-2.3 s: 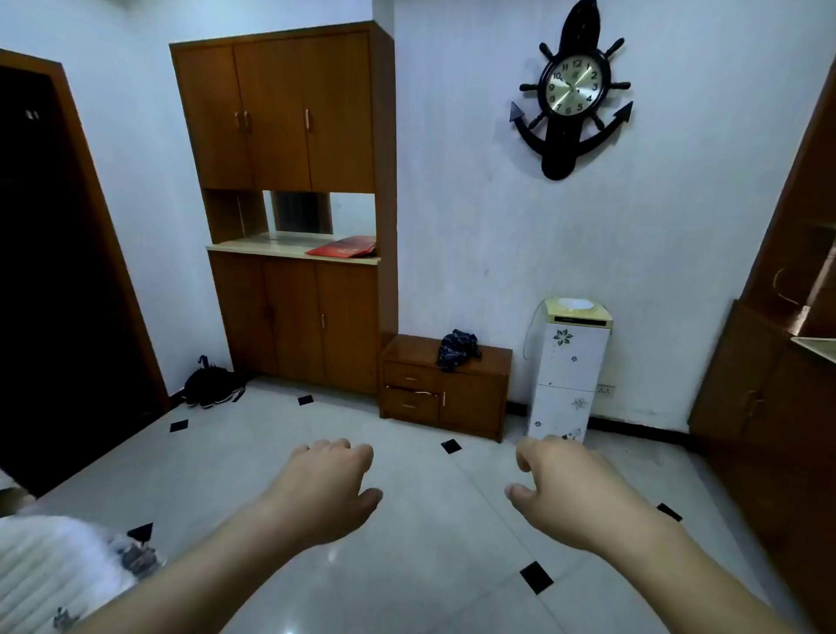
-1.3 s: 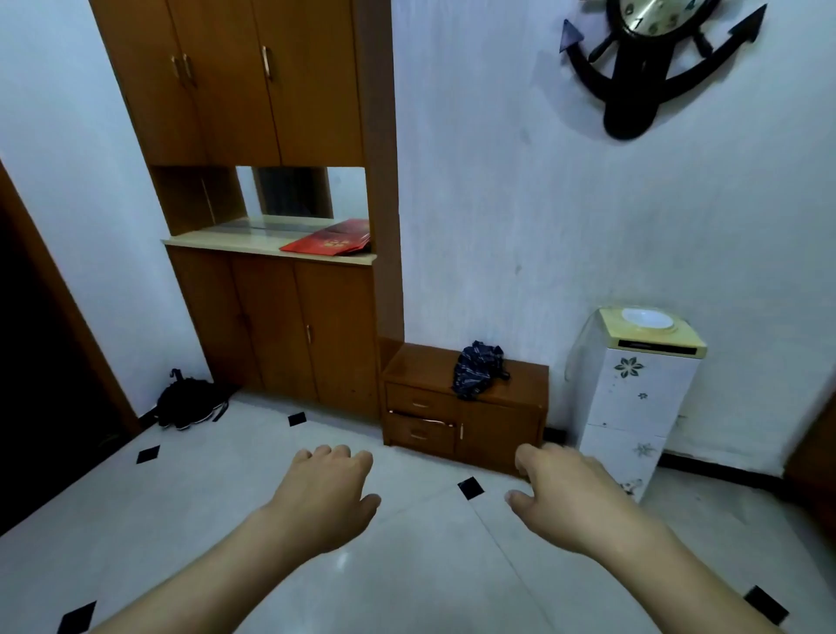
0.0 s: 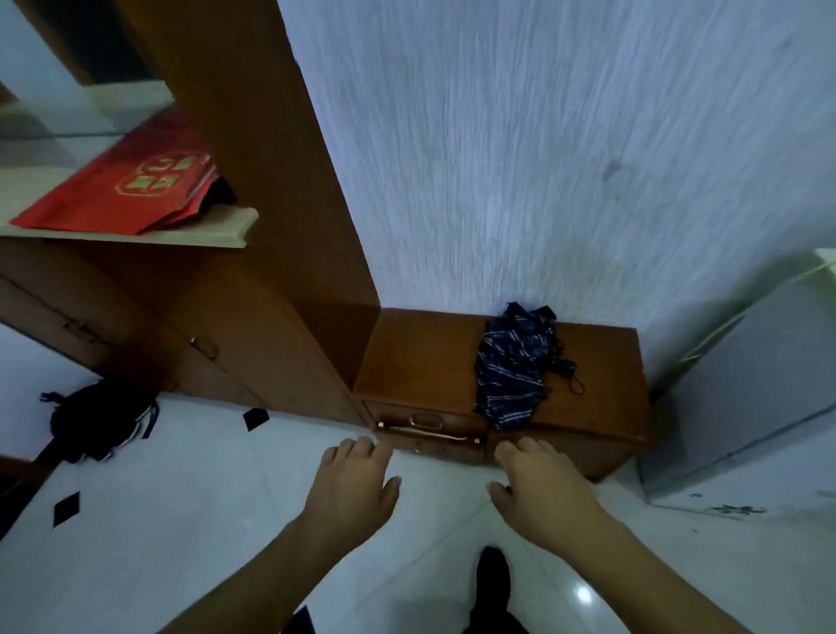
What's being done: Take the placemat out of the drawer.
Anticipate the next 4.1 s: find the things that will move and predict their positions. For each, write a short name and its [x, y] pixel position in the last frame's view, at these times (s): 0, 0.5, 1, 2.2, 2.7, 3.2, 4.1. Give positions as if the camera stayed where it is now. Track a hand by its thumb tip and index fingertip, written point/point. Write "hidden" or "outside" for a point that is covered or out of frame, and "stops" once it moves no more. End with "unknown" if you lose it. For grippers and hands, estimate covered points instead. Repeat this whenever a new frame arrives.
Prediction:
wooden drawer with brass handle: [428, 442] [428, 442] [429, 444] [418, 498] [414, 497] [413, 493] [412, 483]
left hand: [401, 472]/[393, 443] [415, 421]/[411, 408] [404, 443]/[404, 425] [396, 515]/[390, 500] [396, 509]/[390, 498] [396, 506]/[390, 497] [389, 483]/[379, 481]
right hand: [485, 475]/[493, 458] [452, 435]/[457, 430] [442, 448]/[451, 430] [429, 506]/[443, 504] [437, 470]/[445, 486] [447, 467]/[446, 478] [442, 468]/[440, 466]

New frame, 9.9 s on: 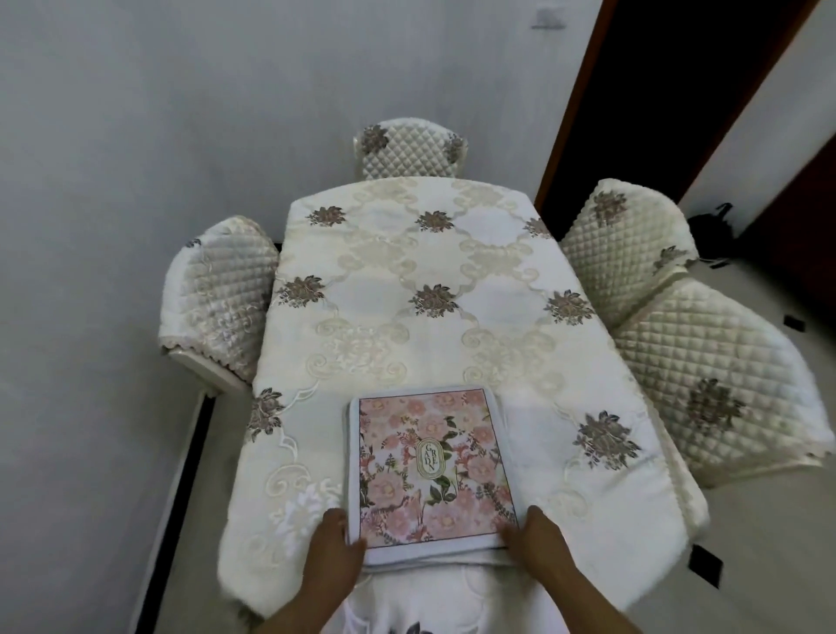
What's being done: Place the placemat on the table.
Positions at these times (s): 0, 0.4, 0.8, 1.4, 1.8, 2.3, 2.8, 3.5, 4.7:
pink floral placemat: [430, 460] [429, 460] [445, 442] [716, 474] outside outside outside [627, 343] [575, 391]
left hand: [363, 547]/[353, 525] [361, 534]/[359, 521] [364, 490]/[351, 503] [600, 518]/[596, 524] outside outside [829, 333]/outside [701, 401]/[702, 408] [636, 399]/[614, 411]
right hand: [500, 523]/[521, 527] [507, 518]/[517, 527] [546, 508]/[556, 533] outside outside outside outside [670, 295]/[674, 302] [617, 361]/[587, 357]

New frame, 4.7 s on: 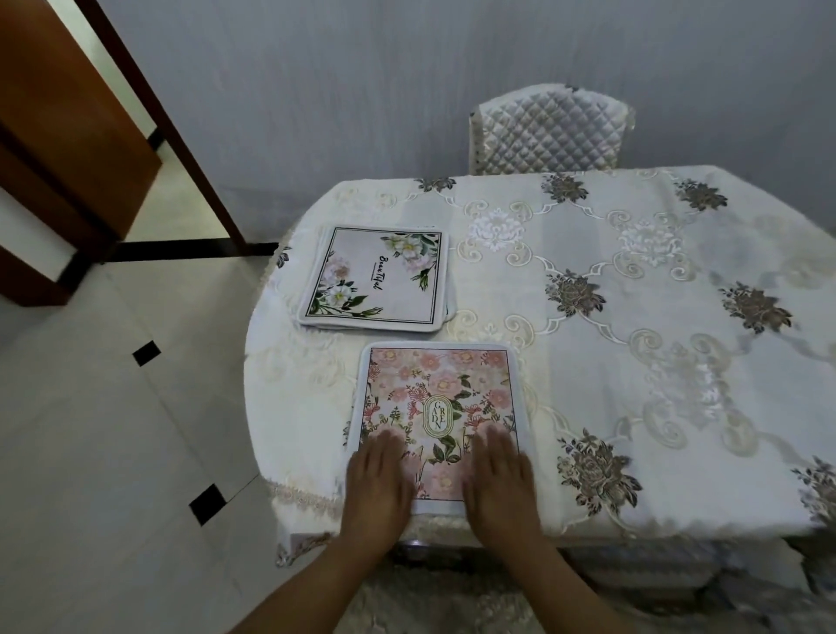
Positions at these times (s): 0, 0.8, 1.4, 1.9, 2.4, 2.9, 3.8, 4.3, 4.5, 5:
left hand: [408, 470]/[398, 439] [399, 462]/[393, 428] [424, 369]/[421, 338] [394, 384]/[379, 358] [392, 494]/[374, 455] [282, 481]/[271, 462] outside outside outside/[4, 241] [170, 170]/[182, 167]
right hand: [469, 472]/[479, 436] [475, 451]/[488, 418] [426, 360]/[431, 336] [495, 393]/[506, 363] [513, 503]/[517, 463] [405, 461]/[419, 460] outside/[1, 435] [44, 276]/[66, 277] [92, 242]/[106, 244] [216, 223]/[229, 231]

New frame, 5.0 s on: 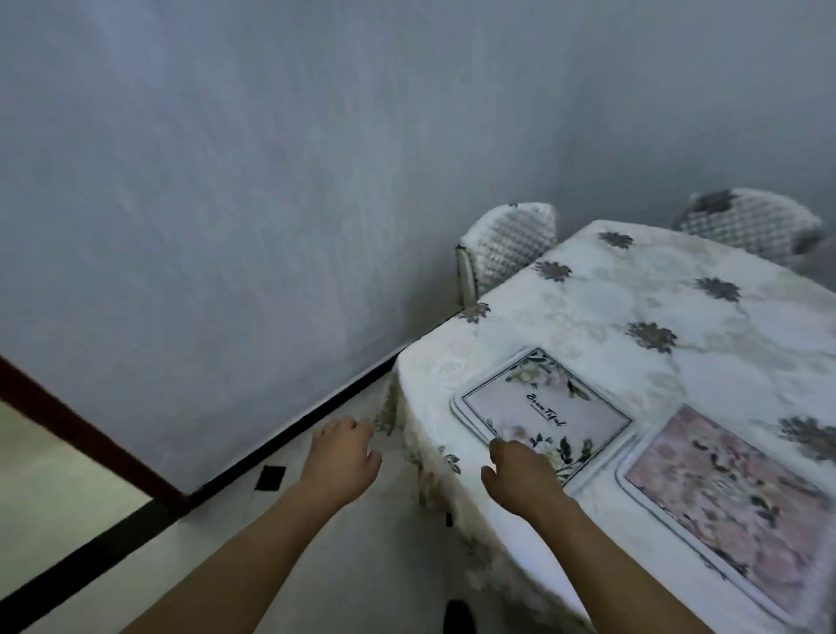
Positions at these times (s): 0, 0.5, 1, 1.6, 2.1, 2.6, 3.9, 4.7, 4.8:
white 'Beautiful' placemat: [545, 412] [545, 412] [543, 410] [541, 398] [534, 397] [563, 402] outside outside outside
left hand: [380, 446]/[372, 434] [484, 375]/[476, 368] [484, 393]/[472, 381] [481, 372]/[478, 364] [468, 374]/[462, 371] [484, 356]/[511, 349] outside outside outside
right hand: [483, 465]/[495, 464] [569, 418]/[580, 423] [577, 454]/[587, 451] [585, 431]/[578, 429] [574, 431]/[565, 429] [626, 453]/[614, 458] outside unknown

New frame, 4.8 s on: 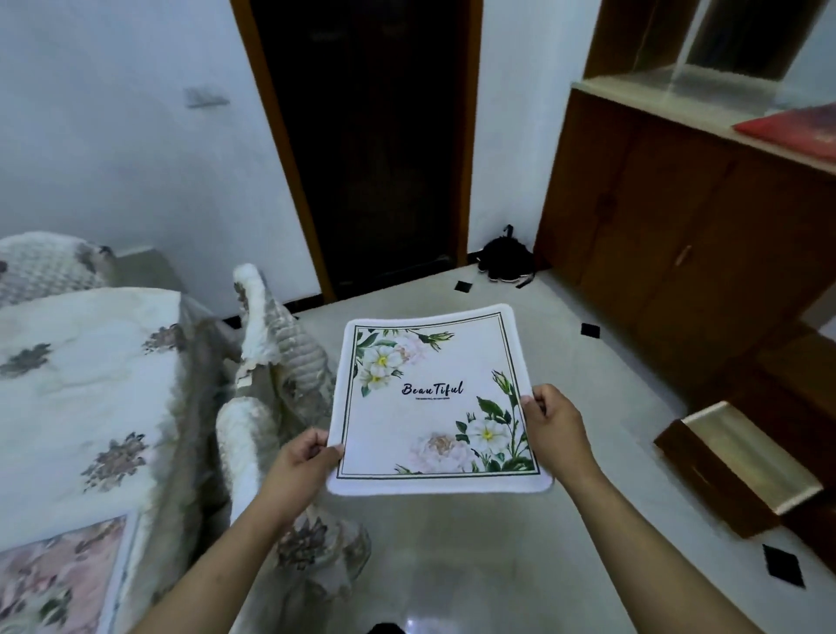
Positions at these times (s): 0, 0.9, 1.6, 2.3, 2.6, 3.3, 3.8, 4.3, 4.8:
white 'Beautiful' placemat: [432, 392] [365, 228] [182, 261] [95, 338] [93, 360] [98, 370] stops
left hand: [342, 449]/[340, 459] [320, 259]/[322, 261] [189, 303]/[192, 300] [123, 365]/[127, 361] [117, 384]/[122, 383] [126, 363]/[107, 382] [122, 367]/[97, 388] [60, 384]/[23, 396] [56, 394]/[28, 412]
right hand: [527, 397]/[526, 413] [418, 219]/[418, 227] [213, 224]/[219, 229] [113, 299]/[125, 297] [109, 322]/[117, 323] [122, 354]/[102, 362] [120, 336]/[104, 344] [52, 376]/[19, 386] [71, 349]/[48, 355]

